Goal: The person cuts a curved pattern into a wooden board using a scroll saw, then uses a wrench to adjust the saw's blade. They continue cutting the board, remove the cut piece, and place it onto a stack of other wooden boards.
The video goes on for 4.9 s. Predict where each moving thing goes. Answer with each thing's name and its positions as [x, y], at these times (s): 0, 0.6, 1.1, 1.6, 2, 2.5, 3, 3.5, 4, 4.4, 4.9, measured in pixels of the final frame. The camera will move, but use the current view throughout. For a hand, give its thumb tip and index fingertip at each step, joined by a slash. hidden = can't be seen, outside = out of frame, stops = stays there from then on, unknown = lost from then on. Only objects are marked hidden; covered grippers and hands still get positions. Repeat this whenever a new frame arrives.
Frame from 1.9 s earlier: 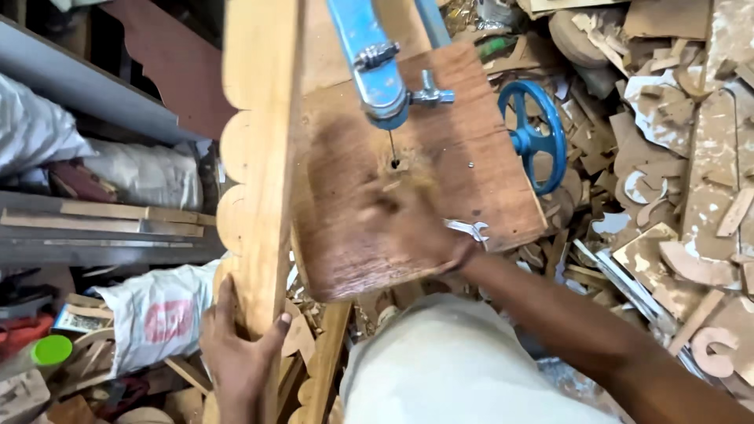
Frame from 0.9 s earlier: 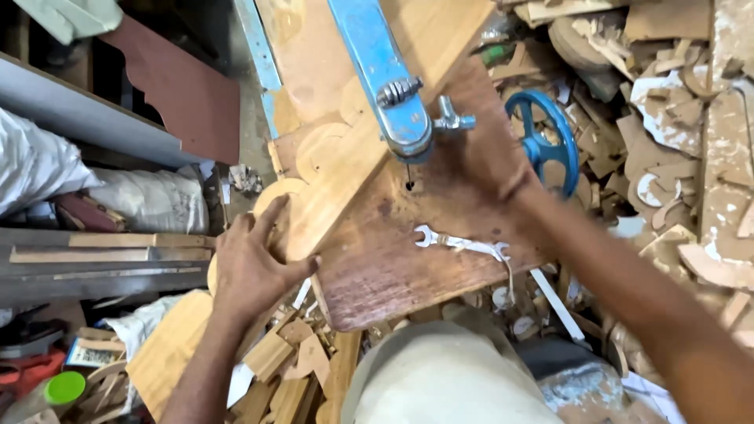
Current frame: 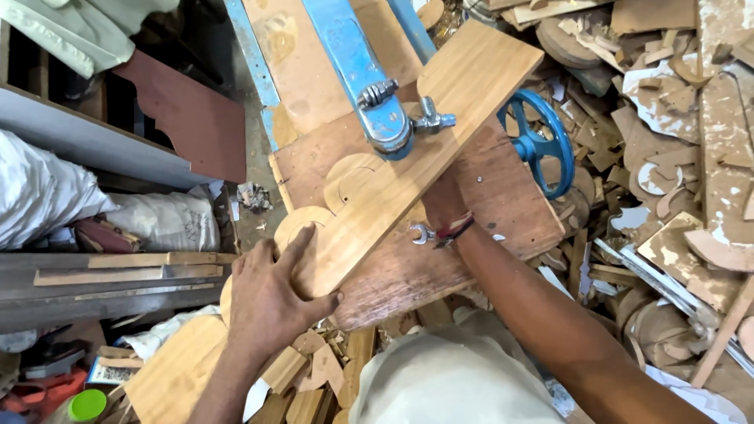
scalloped wooden board: [337, 233] [338, 237] [346, 244] [342, 241] [340, 246] [360, 253] [359, 253] [346, 243] [348, 189] [342, 175] [340, 166]
silver wrench with string: [448, 237] [448, 237] [448, 237] [448, 237] [448, 237] [516, 233] [509, 234] [527, 164] [499, 210] [496, 221] [499, 215]
left hand: [334, 304]/[306, 223] [340, 314]/[308, 237] [340, 316]/[311, 244] [337, 309]/[315, 238] [337, 311]/[317, 240] [352, 316]/[328, 253] [345, 316]/[328, 254] [331, 295]/[321, 236] [340, 221]/[347, 163] [377, 203]/[367, 148] [383, 163]/[376, 134]
right hand: [412, 172]/[411, 153] [411, 176]/[402, 161] [430, 204]/[430, 187] [401, 270]/[404, 245] [416, 291]/[416, 290] [523, 234]/[531, 234] [515, 232]/[524, 217] [525, 175]/[535, 159] [503, 215]/[509, 207] [496, 230]/[502, 226] [498, 215]/[507, 203]

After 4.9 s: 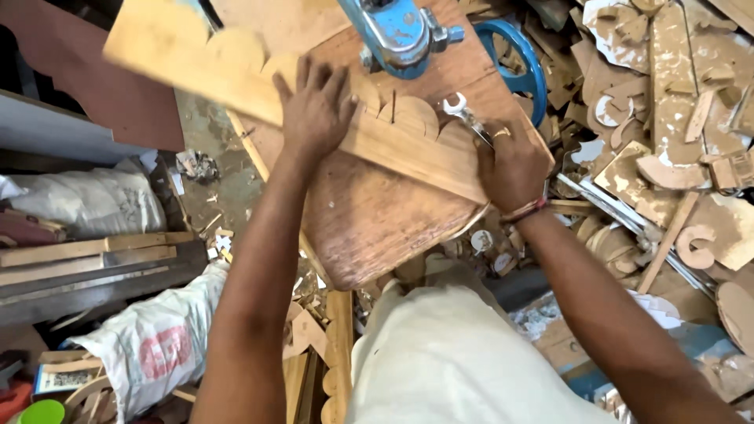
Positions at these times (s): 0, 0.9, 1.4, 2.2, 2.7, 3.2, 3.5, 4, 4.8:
scalloped wooden board: [306, 112] [347, 201] [352, 195] [387, 202] [381, 217] [328, 192] stops
silver wrench with string: [483, 133] [404, 30] [478, 134] stops
left hand: [353, 101]/[342, 68] [388, 201]/[344, 156] [387, 201]/[338, 161] [400, 220]/[347, 169] [384, 202]/[345, 153] [441, 31]/[400, 9] [435, 64]/[405, 44] [440, 35]/[405, 35] [426, 55]/[388, 61]
right hand: [478, 139]/[486, 126] [423, 41]/[411, 26] [478, 145]/[482, 133] outside [458, 45]/[452, 29] [382, 82]/[386, 58] [356, 110]/[364, 51] [352, 108]/[368, 56] [358, 98]/[376, 54]

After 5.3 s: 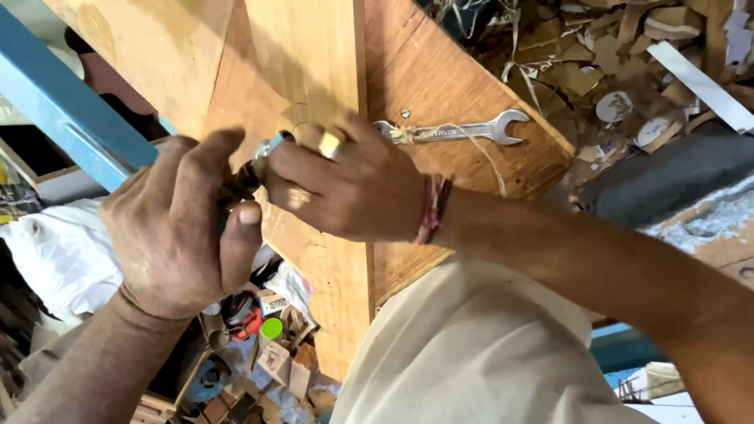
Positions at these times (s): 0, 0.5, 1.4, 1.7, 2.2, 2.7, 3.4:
silver wrench with string: [450, 131] [450, 131] [450, 131] [418, 141] [369, 204] [326, 211] [413, 136]
left hand: [252, 192]/[234, 137] [239, 172]/[216, 90] [250, 179]/[212, 126] [251, 164]/[213, 101] [219, 138]/[168, 76] [253, 117]/[221, 52] [268, 179]/[241, 108]
right hand: [278, 188]/[266, 175] [254, 158]/[250, 152] [334, 143]/[295, 104] [456, 140]/[451, 120] [409, 213]/[406, 199] [366, 232]/[359, 208] [462, 113]/[449, 117]

